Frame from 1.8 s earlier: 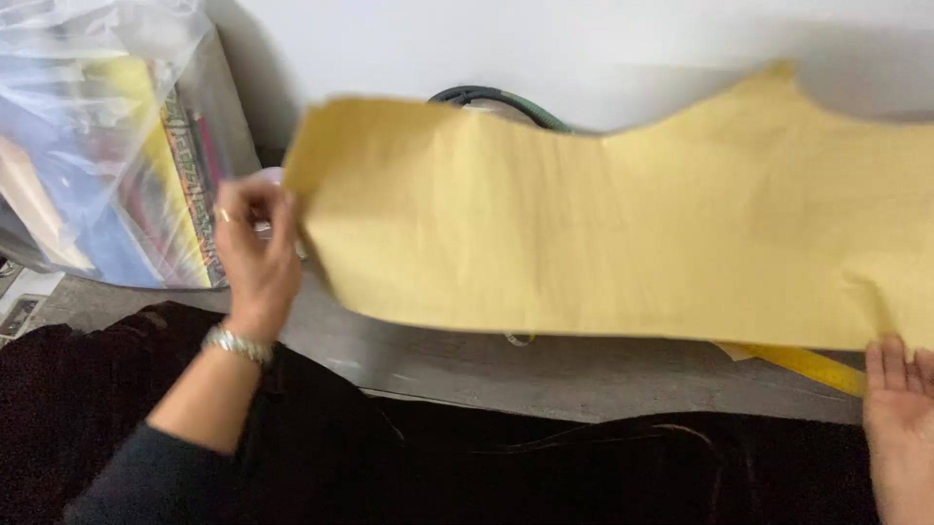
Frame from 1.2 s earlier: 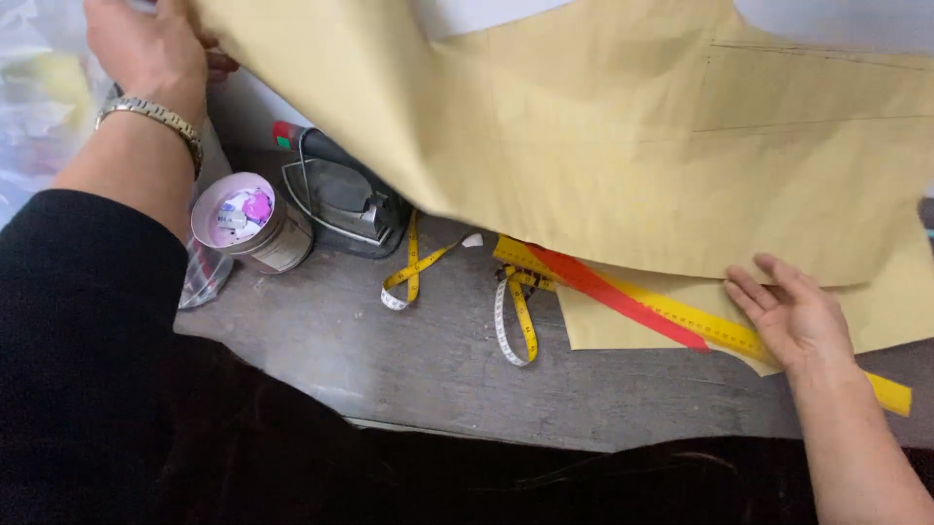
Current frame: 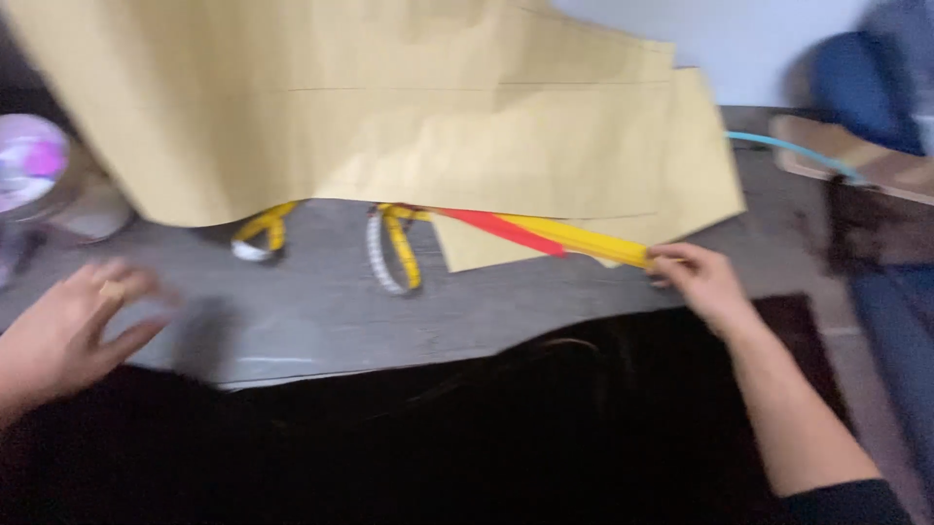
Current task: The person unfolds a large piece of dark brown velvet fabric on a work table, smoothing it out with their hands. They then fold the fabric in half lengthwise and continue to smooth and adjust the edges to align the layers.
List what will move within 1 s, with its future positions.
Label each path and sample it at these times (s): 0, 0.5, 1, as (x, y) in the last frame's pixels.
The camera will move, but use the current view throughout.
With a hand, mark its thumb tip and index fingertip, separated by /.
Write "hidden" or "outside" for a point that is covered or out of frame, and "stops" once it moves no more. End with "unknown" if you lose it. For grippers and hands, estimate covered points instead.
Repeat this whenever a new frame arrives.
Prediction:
dark brown velvet fabric: (423, 445) (502, 423) (419, 445)
right hand: (655, 263)/(647, 254) (773, 299)/(775, 288) (733, 295)/(723, 276)

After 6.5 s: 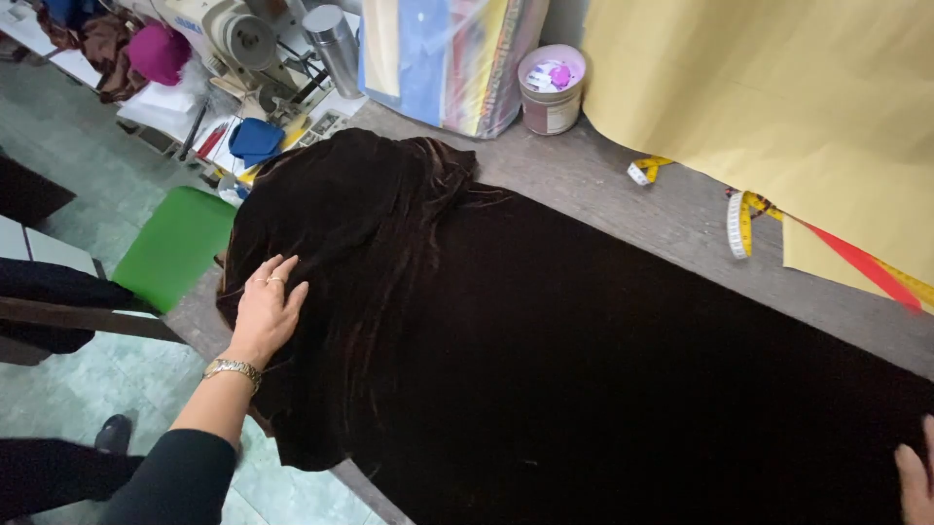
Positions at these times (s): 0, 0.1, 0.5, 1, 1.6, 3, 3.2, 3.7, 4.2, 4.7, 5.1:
dark brown velvet fabric: (555, 365) (548, 361) (503, 345) (487, 357) (475, 359) (470, 361) (466, 353) (476, 322) (484, 320) (481, 320) (467, 343)
left hand: (306, 287)/(296, 260) (312, 277)/(301, 250) (360, 258)/(339, 220) (346, 264)/(342, 232) (287, 273)/(278, 244) (311, 321)/(315, 274) (346, 270)/(352, 241) (413, 195)/(406, 156) (395, 168)/(394, 146) (436, 170)/(435, 134) (379, 332)/(393, 316)

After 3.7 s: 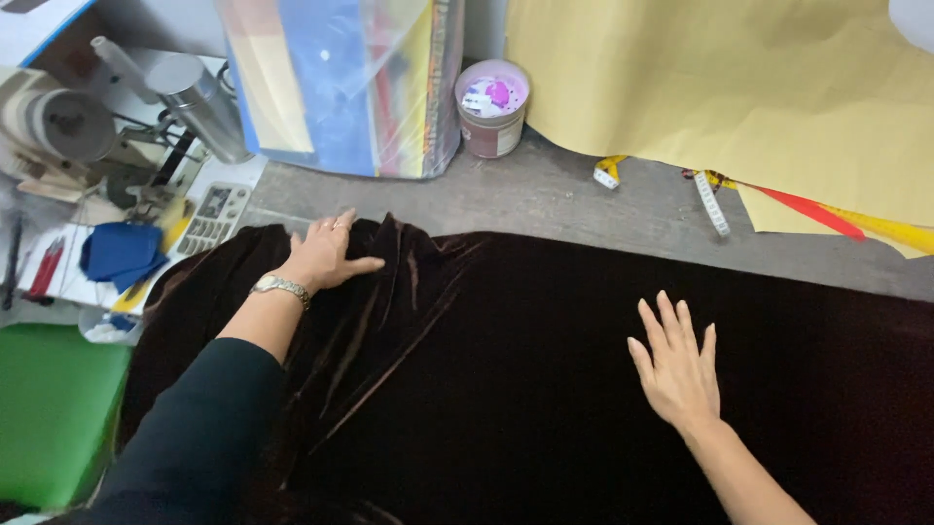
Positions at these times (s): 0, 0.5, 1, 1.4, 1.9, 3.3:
dark brown velvet fabric: (511, 386) (517, 380) (517, 383) (524, 422) (555, 439) (614, 467)
left hand: (380, 262)/(351, 217) (341, 235)/(329, 208) (395, 224)/(380, 183) (422, 455)/(431, 429) outside outside
right hand: (632, 341)/(642, 306) (631, 338)/(642, 304) (631, 339)/(643, 303) (635, 342)/(646, 306) (687, 387)/(687, 346) (861, 498)/(846, 458)

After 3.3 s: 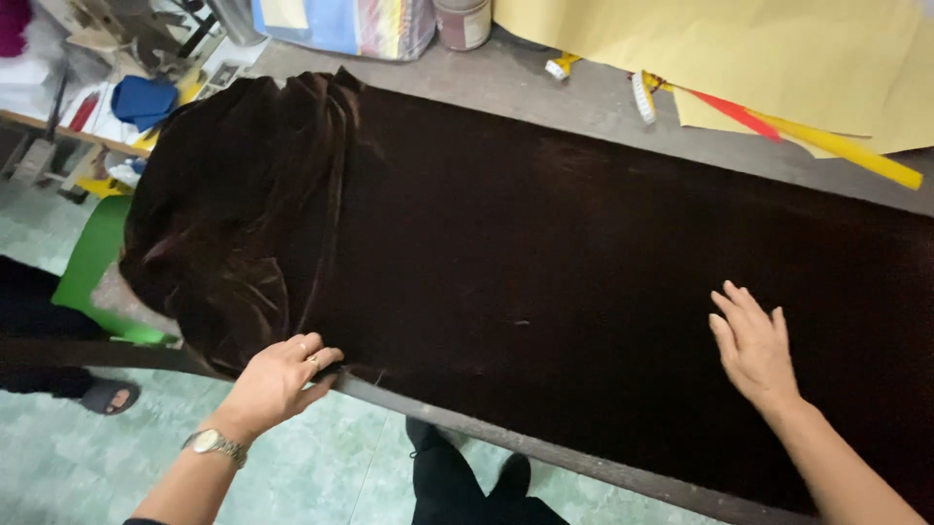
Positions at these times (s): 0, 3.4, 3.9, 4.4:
dark brown velvet fabric: (511, 277) (522, 282) (532, 279) (533, 281)
left hand: (331, 380)/(339, 355) (272, 383)/(298, 349) (266, 382)/(291, 350) (336, 345)/(372, 322)

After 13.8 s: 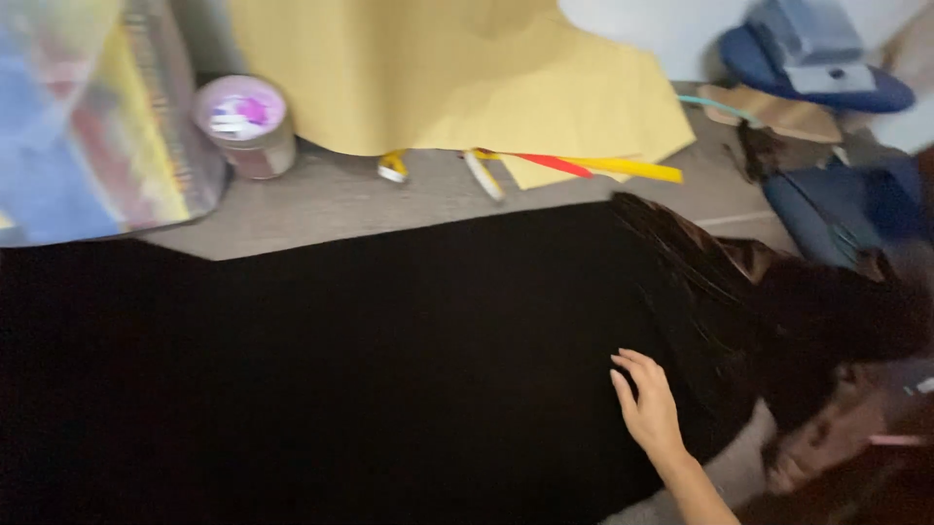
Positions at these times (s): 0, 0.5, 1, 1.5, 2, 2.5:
dark brown velvet fabric: (423, 365) (459, 347) (544, 325) (598, 324) (631, 330) (700, 322)
right hand: (616, 374)/(613, 357) (796, 431)/(804, 427) (803, 394)/(831, 365) (838, 393)/(823, 376) (916, 334)/(896, 323) outside/(904, 232)

